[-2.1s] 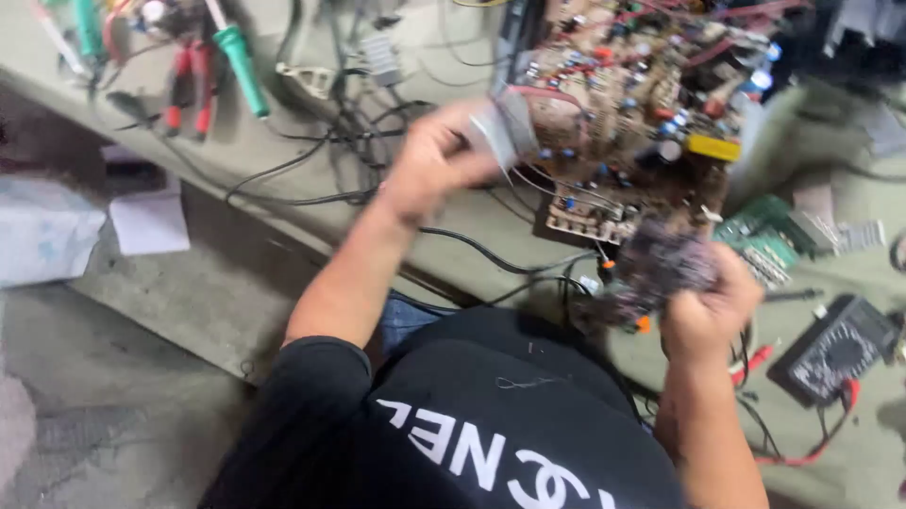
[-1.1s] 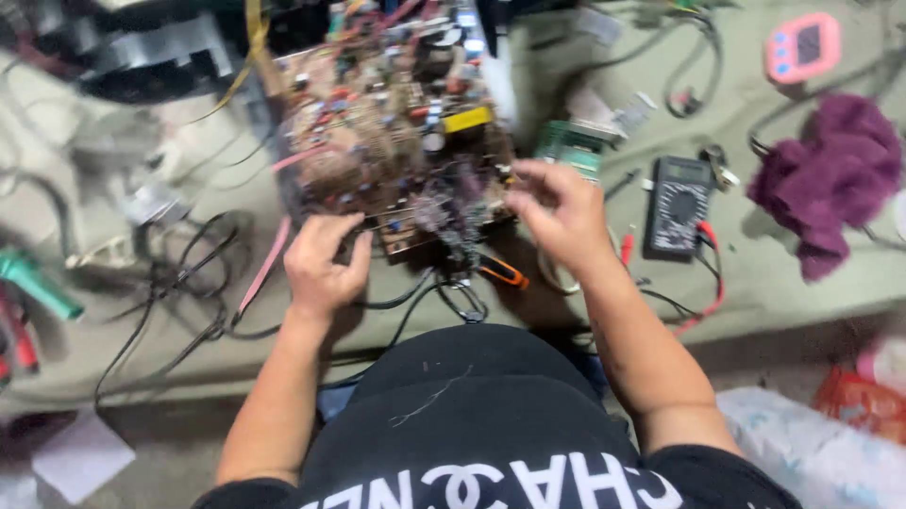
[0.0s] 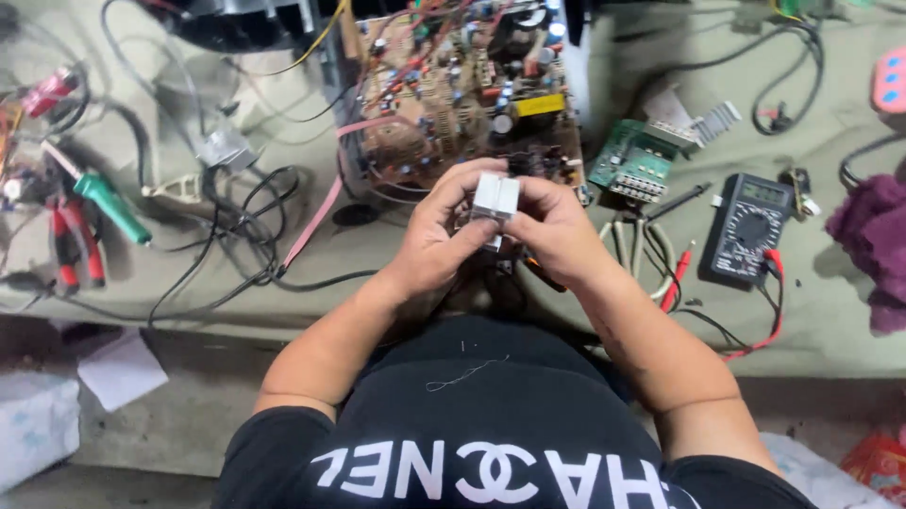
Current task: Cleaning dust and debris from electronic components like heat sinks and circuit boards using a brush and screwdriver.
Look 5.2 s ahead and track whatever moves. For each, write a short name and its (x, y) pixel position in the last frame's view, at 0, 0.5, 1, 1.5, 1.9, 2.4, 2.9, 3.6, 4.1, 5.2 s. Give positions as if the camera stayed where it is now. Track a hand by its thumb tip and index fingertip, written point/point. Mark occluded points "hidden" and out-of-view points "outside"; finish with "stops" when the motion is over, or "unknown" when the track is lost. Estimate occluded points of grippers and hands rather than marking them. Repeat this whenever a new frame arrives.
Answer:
finned aluminium heat sink: (495, 197) (460, 197) (468, 221) (484, 218) (478, 223) (492, 230) (483, 225) (464, 224) (458, 232) (472, 246)
frayed multicoloured rag: (529, 167) (521, 199) (478, 216) (522, 236) (508, 229) (523, 211) (518, 222) (528, 216) (488, 238) (485, 244)
left hand: (495, 226)/(501, 173) (454, 221)/(446, 180) (477, 236)/(474, 195) (477, 236)/(436, 177) (489, 266)/(458, 182) (496, 279)/(483, 191) (490, 277)/(481, 199) (442, 239)/(472, 194) (458, 233)/(464, 207) (467, 260)/(456, 214)
right hand: (495, 221)/(492, 201) (555, 210)/(535, 190) (483, 224)/(494, 204) (526, 217)/(533, 210) (514, 268)/(518, 252) (527, 200)/(540, 176) (505, 228)/(515, 186) (542, 215)/(532, 215) (500, 247)/(487, 209) (475, 227)/(471, 221)

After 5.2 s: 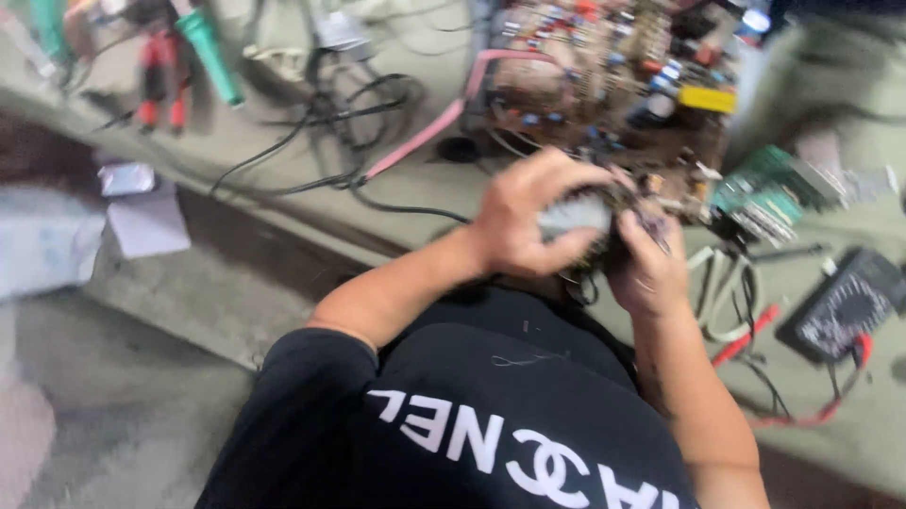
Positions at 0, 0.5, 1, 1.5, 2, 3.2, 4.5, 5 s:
finned aluminium heat sink: (575, 219) (578, 184) (614, 173) (642, 191) (616, 204) (620, 189) (624, 177) (591, 172)
frayed multicoloured rag: (630, 223) (642, 190) (648, 184) (713, 186) (683, 222) (722, 214) (696, 223) (709, 202)
left hand: (597, 233)/(613, 180) (594, 194)/(592, 129) (617, 203)/(613, 151) (636, 233)/(637, 172) (601, 239)/(625, 196) (610, 232)/(607, 144) (597, 211)/(592, 144) (565, 165)/(590, 136)
right hand: (616, 202)/(607, 194) (623, 205)/(651, 167) (650, 238)/(677, 153) (706, 197)/(716, 180) (710, 182)/(711, 158) (812, 167)/(785, 133) (773, 188)/(760, 168) (787, 175)/(739, 181)

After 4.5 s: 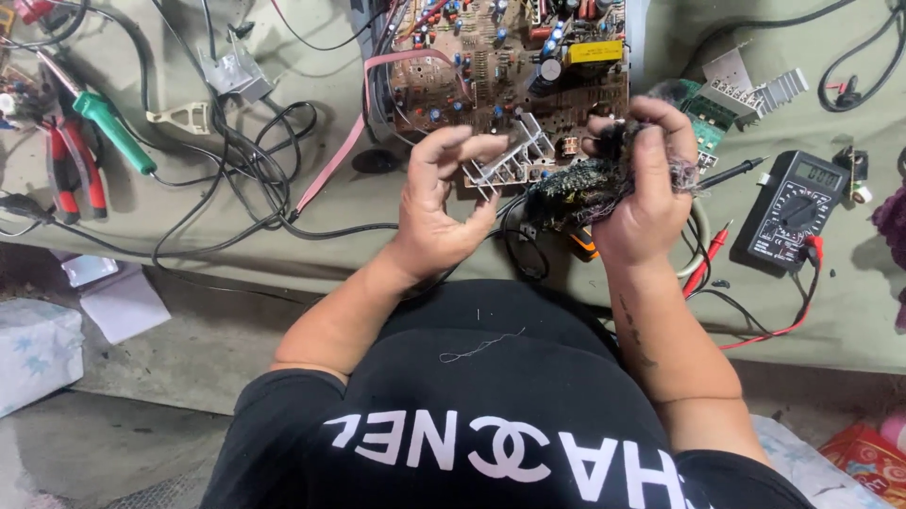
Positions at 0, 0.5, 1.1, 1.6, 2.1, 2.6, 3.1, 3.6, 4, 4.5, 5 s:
finned aluminium heat sink: (510, 156) (484, 158) (501, 157) (492, 155) (392, 121) (309, 113) (388, 150) (358, 168) (307, 215) (334, 217) (364, 192)
frayed multicoloured rag: (595, 181) (604, 156) (579, 152) (575, 136) (459, 130) (379, 121) (449, 123) (387, 125) (341, 161) (383, 143) (436, 184)
orange and black screwdriver: (580, 240) (580, 240) (580, 240) (580, 240) (580, 240) (547, 211) (564, 247) (538, 245) (512, 264) (518, 260) (523, 261)
left hand: (498, 194)/(466, 132) (454, 158)/(475, 122) (482, 186)/(476, 137) (481, 177)/(484, 136) (423, 145)/(385, 106) (345, 125)/(306, 92) (427, 159)/(362, 112) (404, 172)/(347, 156) (321, 225)/(303, 189) (341, 256)/(360, 206) (388, 192)/(404, 170)
right hand: (650, 129)/(637, 112) (661, 113)/(628, 128) (696, 129)/(616, 134) (544, 289)/(514, 212) (604, 216)/(606, 192) (554, 233)/(558, 190) (564, 264)/(551, 225) (536, 256)/(523, 213) (514, 283)/(496, 243) (518, 278)/(502, 239) (521, 275)/(508, 234)

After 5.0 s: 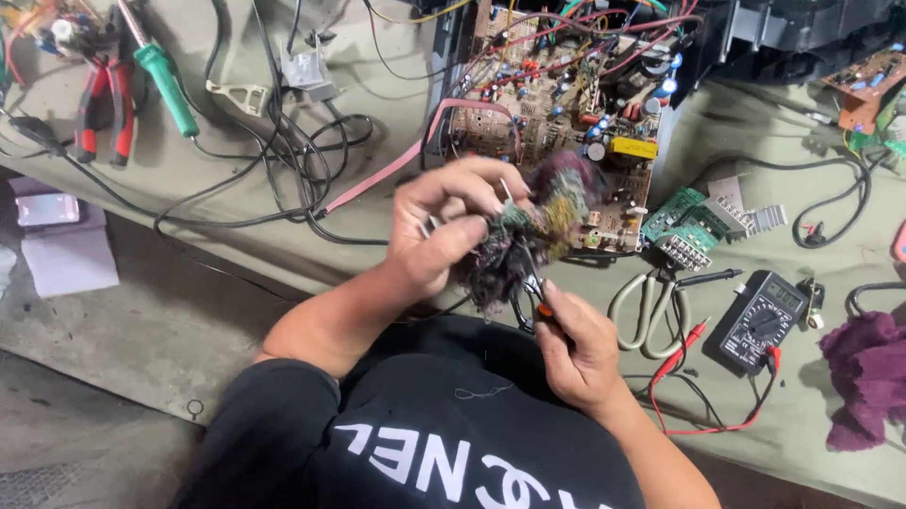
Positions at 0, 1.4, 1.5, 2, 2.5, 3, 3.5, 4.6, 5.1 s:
finned aluminium heat sink: (460, 219) (461, 214) (484, 222) (483, 219) (493, 250) (490, 248) (474, 225) (526, 266) (491, 186)
frayed multicoloured rag: (527, 229) (532, 201) (536, 252) (514, 241) (508, 278) (509, 280) (508, 264) (584, 251) (571, 167)
orange and black screwdriver: (546, 312) (545, 304) (544, 307) (551, 304) (543, 308) (534, 311) (526, 318) (614, 264) (622, 298)
left hand: (485, 225)/(498, 210) (478, 235)/(488, 215) (467, 239)/(492, 212) (449, 207)/(484, 192) (476, 235)/(522, 209) (473, 227)/(524, 209) (449, 228)/(503, 190) (539, 266)/(562, 244) (513, 194)/(521, 160)
right hand: (544, 325)/(544, 285) (542, 312)/(534, 270) (531, 316)/(533, 280) (544, 311)/(538, 275) (539, 320)/(535, 290) (535, 322)/(530, 291) (525, 329)/(523, 299) (608, 260)/(622, 214) (602, 298)/(599, 267)

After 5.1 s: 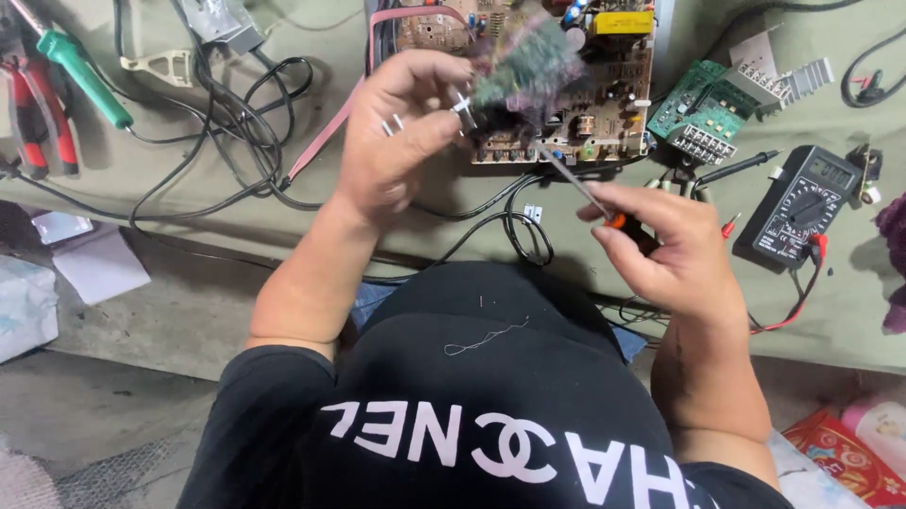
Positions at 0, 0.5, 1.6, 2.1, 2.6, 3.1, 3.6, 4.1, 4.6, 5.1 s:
finned aluminium heat sink: (429, 119) (469, 186) (434, 149) (474, 212) (469, 246) (470, 237) (485, 171) (488, 142) (484, 178) (492, 201)
frayed multicoloured rag: (524, 71) (554, 118) (565, 183) (546, 241) (522, 293) (510, 297) (565, 181) (537, 173) (528, 194) (518, 219)
orange and black screwdriver: (620, 223) (583, 211) (576, 251) hidden hidden hidden (558, 305) (578, 273) (569, 294) (559, 308)
left hand: (454, 124)/(461, 75) (512, 218)/(516, 164) (386, 88)/(469, 79) (391, 196)/(513, 149) (441, 213)/(522, 202) (437, 212)/(521, 199) (516, 196)/(486, 107) (503, 162)/(506, 99) (452, 144)/(511, 124) (452, 185)/(519, 150)
right hand: (598, 225)/(589, 190) (570, 215)/(571, 193) (573, 236)/(562, 265) (530, 272)/(517, 245) (535, 330)/(520, 274) (518, 319)/(515, 288) (534, 228)/(524, 264) (541, 232)/(589, 132) (536, 254)/(519, 207) (526, 262)/(501, 233)

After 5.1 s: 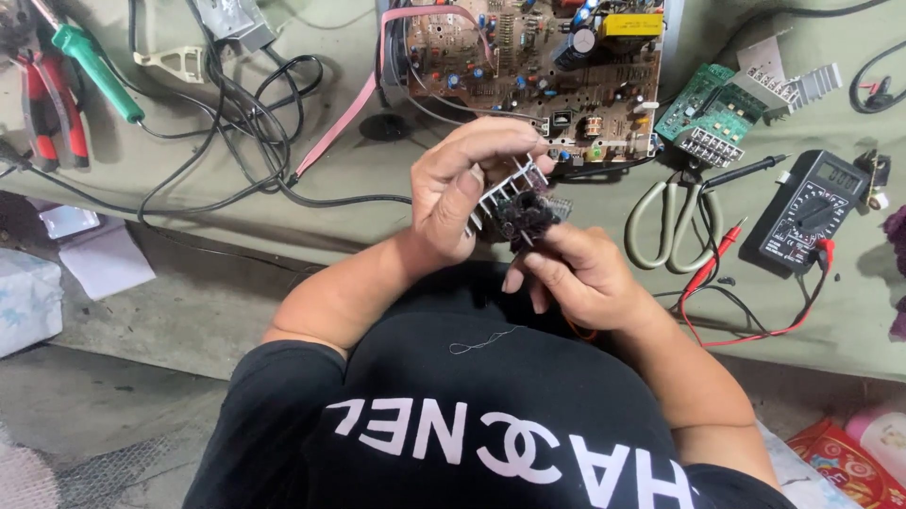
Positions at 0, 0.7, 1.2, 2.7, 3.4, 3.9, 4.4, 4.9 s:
finned aluminium heat sink: (503, 194) (507, 200) (505, 205) (484, 171) (507, 215) (494, 224) (504, 207) (511, 203)
frayed multicoloured rag: (527, 215) (518, 220) (514, 229) (516, 222) (513, 235) (509, 248) (507, 243) (508, 234)
orange and black screwdriver: (566, 304) (558, 292) (555, 292) (551, 290) (550, 287) (553, 269) (550, 276) (550, 267)
left hand: (464, 176)/(530, 143) (465, 206)/(534, 155) (461, 207)/(529, 160) (438, 146)/(500, 119) (467, 202)/(532, 170) (426, 204)/(529, 180) (432, 190)/(535, 161) (441, 184)/(526, 153)
right hand: (534, 258)/(509, 229) (532, 255)/(508, 238) (527, 251)/(511, 252) (522, 270)/(508, 239) (522, 257)/(515, 232) (530, 255)/(524, 229) (523, 258)/(511, 233) (519, 255)/(506, 229)

